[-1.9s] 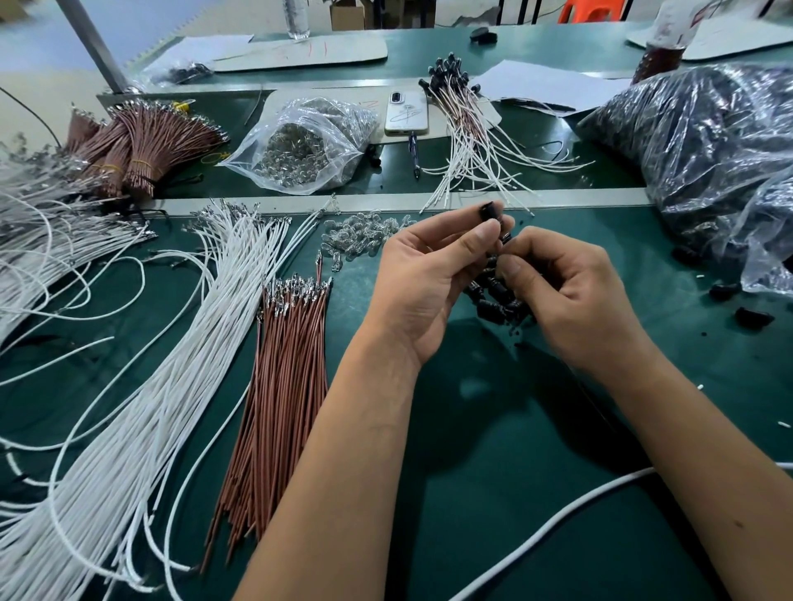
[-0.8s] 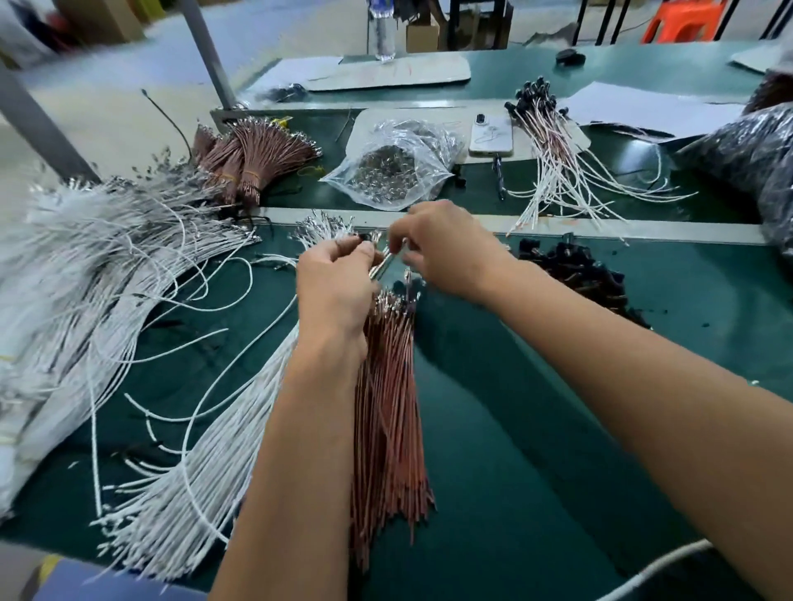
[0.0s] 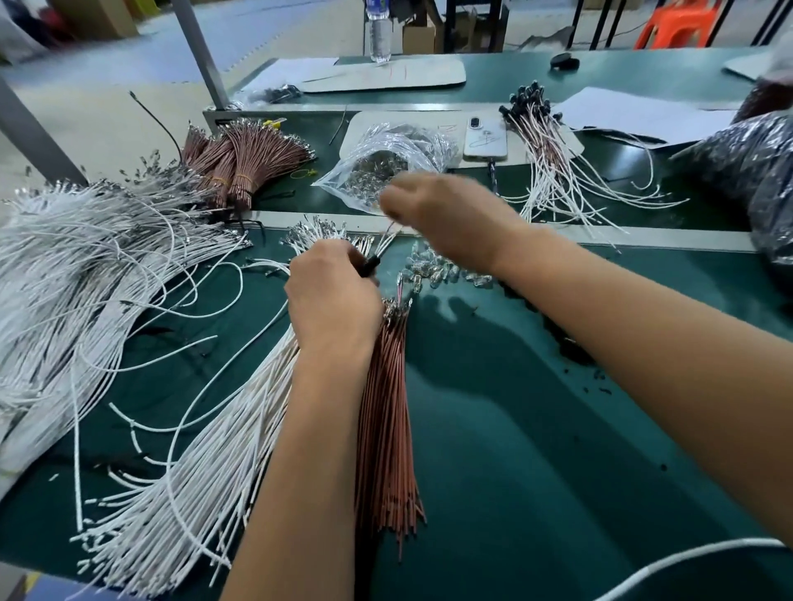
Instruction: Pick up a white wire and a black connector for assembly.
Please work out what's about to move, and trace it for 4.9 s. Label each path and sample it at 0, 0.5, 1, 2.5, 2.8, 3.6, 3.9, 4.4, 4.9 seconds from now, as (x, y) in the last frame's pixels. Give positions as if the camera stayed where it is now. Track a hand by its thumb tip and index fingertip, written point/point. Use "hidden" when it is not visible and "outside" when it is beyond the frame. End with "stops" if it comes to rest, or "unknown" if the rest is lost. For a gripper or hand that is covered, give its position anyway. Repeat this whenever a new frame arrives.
black connector housing: (368, 265) (530, 205) (592, 203) (566, 376) (520, 381) (582, 288) (575, 292) (563, 288) (582, 292)
white wire: hidden (574, 161) (595, 346) (701, 267) (697, 262) (776, 218) (681, 390) outside outside
brown wire: hidden (502, 378) hidden hidden hidden hidden (484, 408) (489, 408) (505, 411)
white wire: hidden (359, 361) (480, 338) (478, 321) (457, 401) (565, 400) (578, 411) stops
black connector housing: hidden hidden hidden (538, 399) (555, 413) (525, 419) stops
left hand: (374, 274)/(363, 261) (559, 221)/(561, 234) (631, 214)/(637, 219) (568, 397)/(565, 408) (521, 410)/(523, 416) (602, 307)/(584, 324) (594, 306)/(589, 333) (578, 313)/(592, 318) (591, 318)/(611, 323)
right hand: (411, 204)/(400, 217) (601, 165)/(638, 122) (626, 278)/(601, 290) (703, 242)/(680, 231) (689, 248)/(669, 240) (672, 258)/(657, 237) (660, 260)/(637, 242) (683, 254)/(665, 237) (627, 274)/(610, 283)

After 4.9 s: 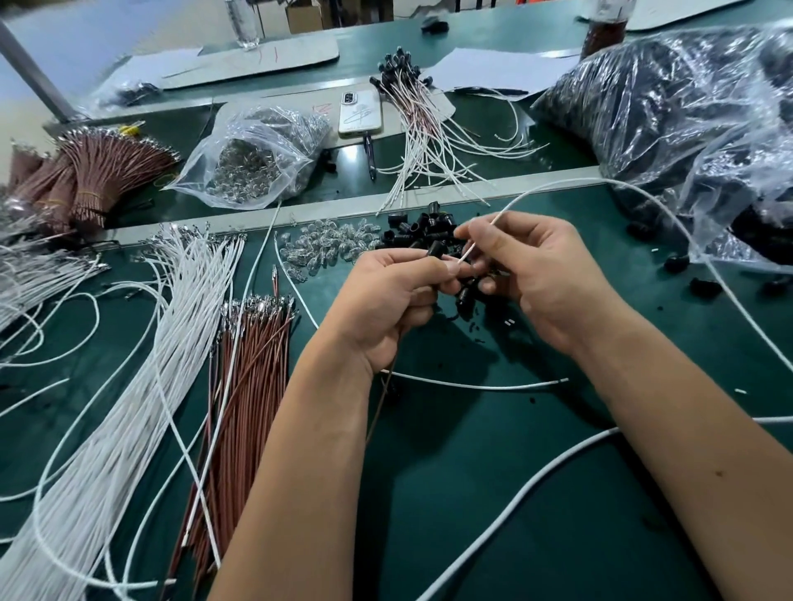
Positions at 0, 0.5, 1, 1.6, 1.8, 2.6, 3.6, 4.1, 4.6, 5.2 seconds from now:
black connector housing: (436, 250) (421, 245) (418, 235) (435, 247) (431, 239) (437, 240) (428, 241) (421, 239) stops
white wire: (657, 204) (694, 170) (704, 162) (702, 174) (701, 181) (700, 166) (690, 207) (686, 224) (694, 203) (695, 206)
brown wire: (385, 384) (388, 380) (389, 376) hidden hidden (411, 387) (428, 390) (448, 390) stops
left hand: (451, 275)/(465, 276) (436, 268)/(457, 266) (450, 246)/(451, 246) (458, 253)/(457, 263) (456, 248)/(457, 260) (468, 250)/(456, 246) (449, 234)/(452, 258) (447, 241)/(453, 248) (446, 225)/(453, 248) (447, 235)/(457, 250)
right hand: (473, 225)/(461, 237) (472, 219)/(472, 241) (468, 223)/(475, 245) (471, 224)/(478, 250) (476, 219)/(483, 246) (476, 216)/(482, 245) (482, 211)/(483, 233) (474, 214)/(478, 225) (481, 206)/(484, 238) (480, 206)/(486, 232)

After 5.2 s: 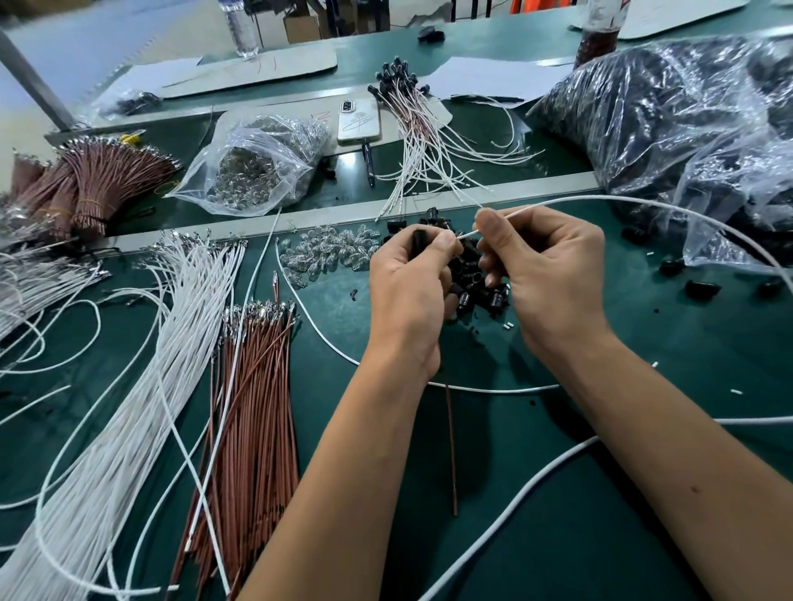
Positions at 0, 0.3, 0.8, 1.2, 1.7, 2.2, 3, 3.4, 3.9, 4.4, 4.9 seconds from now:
black connector housing: (420, 242) (416, 237) (456, 239) (462, 234) (462, 238) (459, 243) (460, 245) (468, 242) (459, 244) (463, 248) (471, 254)
white wire: (688, 211) (716, 189) (714, 207) (706, 188) (698, 195) (685, 221) (673, 258) (692, 237) (696, 245) (691, 267) (687, 239)
brown wire: (447, 390) (431, 373) (420, 365) (437, 326) (433, 324) (416, 348) (401, 370) (403, 385) (397, 383) (400, 367) (426, 389)
left hand: (446, 240)/(456, 254) (434, 245)/(453, 247) (457, 256)/(456, 239) (465, 255)/(460, 232) (466, 258)/(463, 235) (461, 260)/(458, 240) (462, 261)/(462, 243) (468, 261)/(466, 242) (459, 263)/(455, 243) (468, 268)/(459, 250) (482, 276)/(466, 259)
right hand: (478, 211)/(485, 237) (513, 195)/(514, 220) (515, 189)/(513, 224) (504, 188)/(510, 222) (499, 196)/(502, 224) (493, 206)/(505, 237) (488, 215)/(501, 243) (483, 216)/(492, 243) (485, 216)/(483, 281) (476, 220)/(485, 285) (513, 191)/(515, 215)

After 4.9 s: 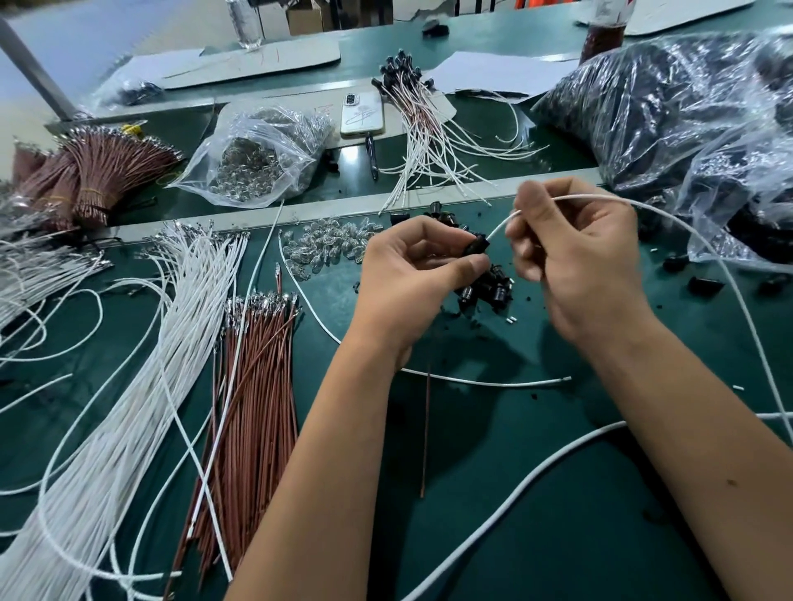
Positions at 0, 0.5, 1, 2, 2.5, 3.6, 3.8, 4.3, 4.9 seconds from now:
black connector housing: (476, 247) (498, 272) (457, 232) (440, 233) (450, 230) (449, 233) (456, 234) (462, 240) (467, 248)
white wire: (694, 233) (658, 224) (487, 186) (443, 268) (460, 320) (489, 418) (495, 436) (494, 463) (503, 473)
brown wire: (429, 382) (465, 377) (465, 366) (455, 372) (465, 365) (463, 369) (463, 368) (457, 367) (459, 355)
left hand: (487, 269)/(471, 252) (491, 278)/(494, 267) (452, 240)/(452, 225) (442, 236)/(436, 225) (451, 238)/(444, 229) (453, 247)/(444, 232) (460, 249)/(450, 231) (467, 263)/(456, 236) (473, 277)/(462, 246)
right hand: (519, 184)/(520, 208) (494, 208)/(504, 236) (440, 259)/(448, 277) (444, 273)/(442, 305) (446, 257)/(456, 282) (448, 276)/(456, 293) (452, 294)/(466, 312) (536, 269)/(506, 265) (471, 261)/(467, 251)

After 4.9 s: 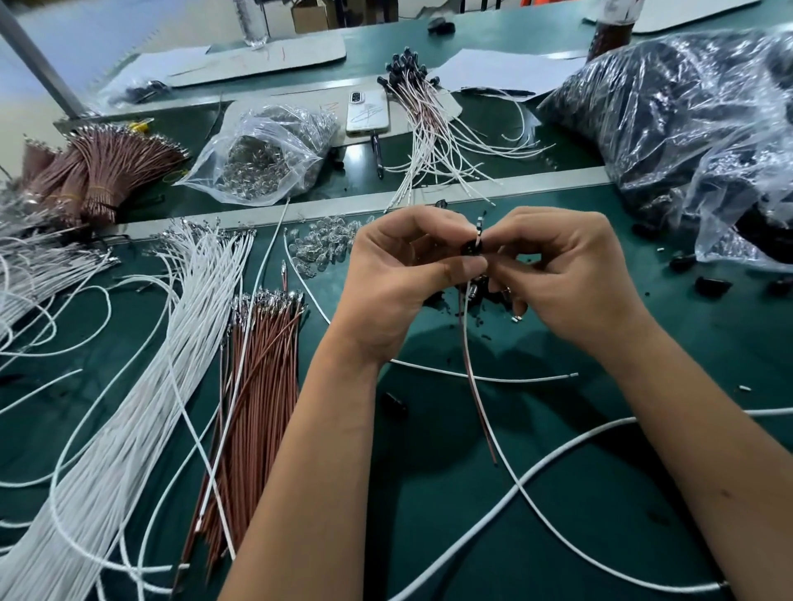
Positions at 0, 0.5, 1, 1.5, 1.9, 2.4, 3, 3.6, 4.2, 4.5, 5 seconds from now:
black connector housing: (473, 247) (471, 236) (473, 232) (476, 235) (479, 235) (483, 235) (489, 236) (488, 236) (494, 239) (494, 237) (451, 223)
brown wire: (465, 353) (469, 345) (470, 342) (472, 338) (469, 333) (465, 329) (468, 336) (470, 330) (464, 334) (463, 333) (493, 353)
left hand: (479, 276)/(469, 244) (482, 262)/(471, 232) (482, 261)/(473, 214) (485, 268)/(477, 221) (488, 269)/(481, 223) (489, 270)/(483, 227) (494, 271)/(490, 216) (494, 266)/(489, 216) (500, 270)/(493, 223) (500, 268)/(488, 228) (467, 242)/(460, 236)
right hand: (477, 260)/(473, 250) (482, 254)/(475, 244) (486, 249)/(476, 249) (481, 245)/(475, 236) (486, 244)/(476, 238) (484, 241)/(478, 237) (483, 252)/(480, 260) (482, 250)/(483, 251) (482, 250)/(481, 261) (486, 249)/(486, 266) (466, 258)/(469, 276)

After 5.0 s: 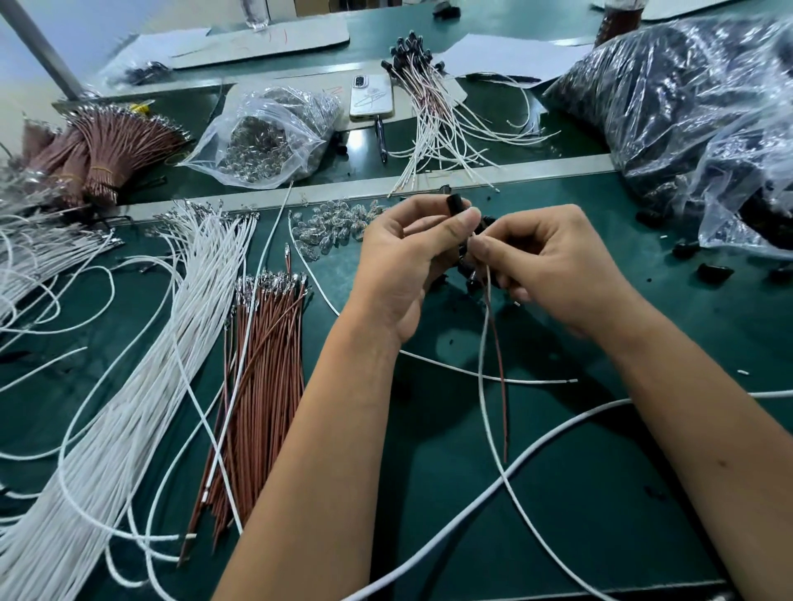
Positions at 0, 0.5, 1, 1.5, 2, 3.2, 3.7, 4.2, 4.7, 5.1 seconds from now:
black connector housing: (456, 204) (468, 211) (465, 209) (460, 207) (461, 201) (463, 209) (379, 189) (353, 190) (284, 194) (303, 190)
white wire: (493, 452) (501, 438) (505, 430) (502, 427) (502, 423) (482, 443) (457, 450) (443, 430) (426, 413) (425, 415)
brown wire: (496, 335) (493, 346) (498, 342) (499, 342) (497, 337) (466, 333) (411, 271) (405, 308) (362, 303) (367, 307)
black connector housing: (397, 385) (397, 385) (397, 385) (397, 385) (397, 385) (397, 385) (419, 313) (437, 254) hidden hidden
left hand: (472, 224)/(465, 218) (476, 221)/(473, 222) (474, 213)/(469, 222) (468, 215)/(463, 222) (468, 212)/(466, 214) (471, 237)/(468, 209) (401, 204)/(397, 197) (370, 197)/(363, 201) (303, 199)/(302, 197) (319, 197)/(318, 192)
right hand: (470, 241)/(473, 259) (465, 244)/(466, 267) (463, 237)/(464, 268) (459, 240)/(461, 270) (458, 240)/(462, 270) (454, 236)/(456, 264) (363, 384)/(404, 350) (435, 243)/(446, 246) (383, 224)/(375, 215) (362, 213)/(346, 203)

